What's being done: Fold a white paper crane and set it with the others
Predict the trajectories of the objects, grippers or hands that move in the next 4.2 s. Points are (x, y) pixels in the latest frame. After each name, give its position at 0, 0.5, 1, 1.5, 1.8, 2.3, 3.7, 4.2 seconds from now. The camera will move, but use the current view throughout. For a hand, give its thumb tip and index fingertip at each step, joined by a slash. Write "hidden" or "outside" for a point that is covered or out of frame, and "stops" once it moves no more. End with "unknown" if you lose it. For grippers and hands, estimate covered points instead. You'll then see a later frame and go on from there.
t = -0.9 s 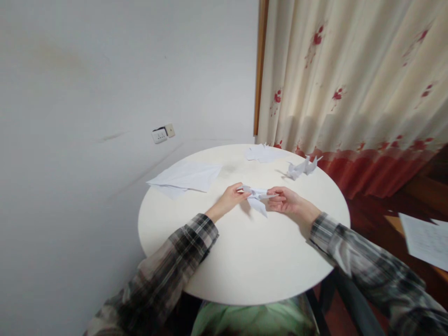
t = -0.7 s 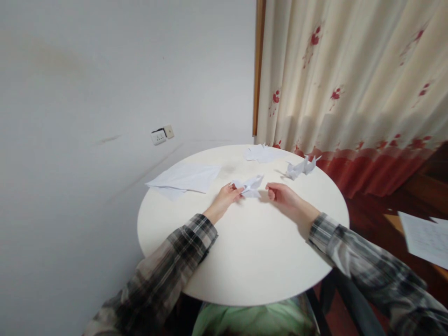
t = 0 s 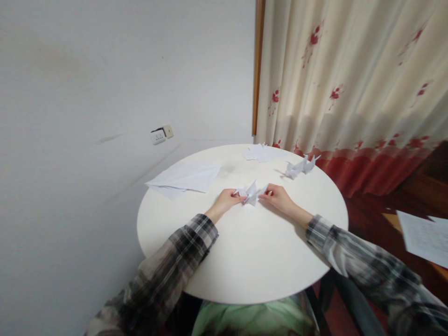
white paper crane: (251, 196) (251, 196) (261, 190) (320, 168) (314, 175) stops
white paper sheet: (189, 176) (189, 176) (189, 176) (189, 176) (189, 176) (189, 176) (244, 201) (246, 202)
left hand: (248, 198)/(243, 200) (249, 198)/(246, 198) (237, 182)/(240, 189) (237, 182)/(240, 189) (237, 183)/(240, 190) (238, 190)/(238, 191) (250, 202)/(254, 200) (247, 205)/(247, 194)
right hand: (259, 195)/(262, 197) (258, 197)/(260, 197) (268, 189)/(272, 192) (326, 171)/(325, 174) (316, 179)/(316, 180) (323, 180)/(324, 175) (268, 189)/(268, 179) (262, 191)/(264, 179)

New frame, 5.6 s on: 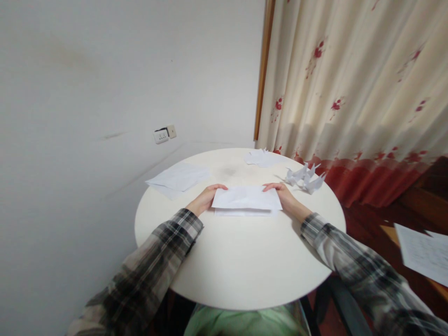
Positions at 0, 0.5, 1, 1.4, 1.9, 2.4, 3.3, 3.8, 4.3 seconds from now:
white paper sheet: (246, 200) (243, 204) (245, 205) (244, 205) (245, 205) (245, 205) (190, 189) stops
left hand: (224, 193)/(227, 190) (228, 189)/(228, 195) (237, 196)/(240, 187) (245, 208)/(247, 197) (250, 220)/(247, 197) (244, 203)/(242, 189) (232, 187)/(225, 170) unknown
right hand: (267, 193)/(267, 192) (268, 185)/(263, 196) (259, 201)/(258, 198) (259, 200)/(259, 187) (259, 200)/(259, 188) (260, 197)/(257, 193) (256, 196)/(259, 179) (251, 210)/(251, 194) unknown

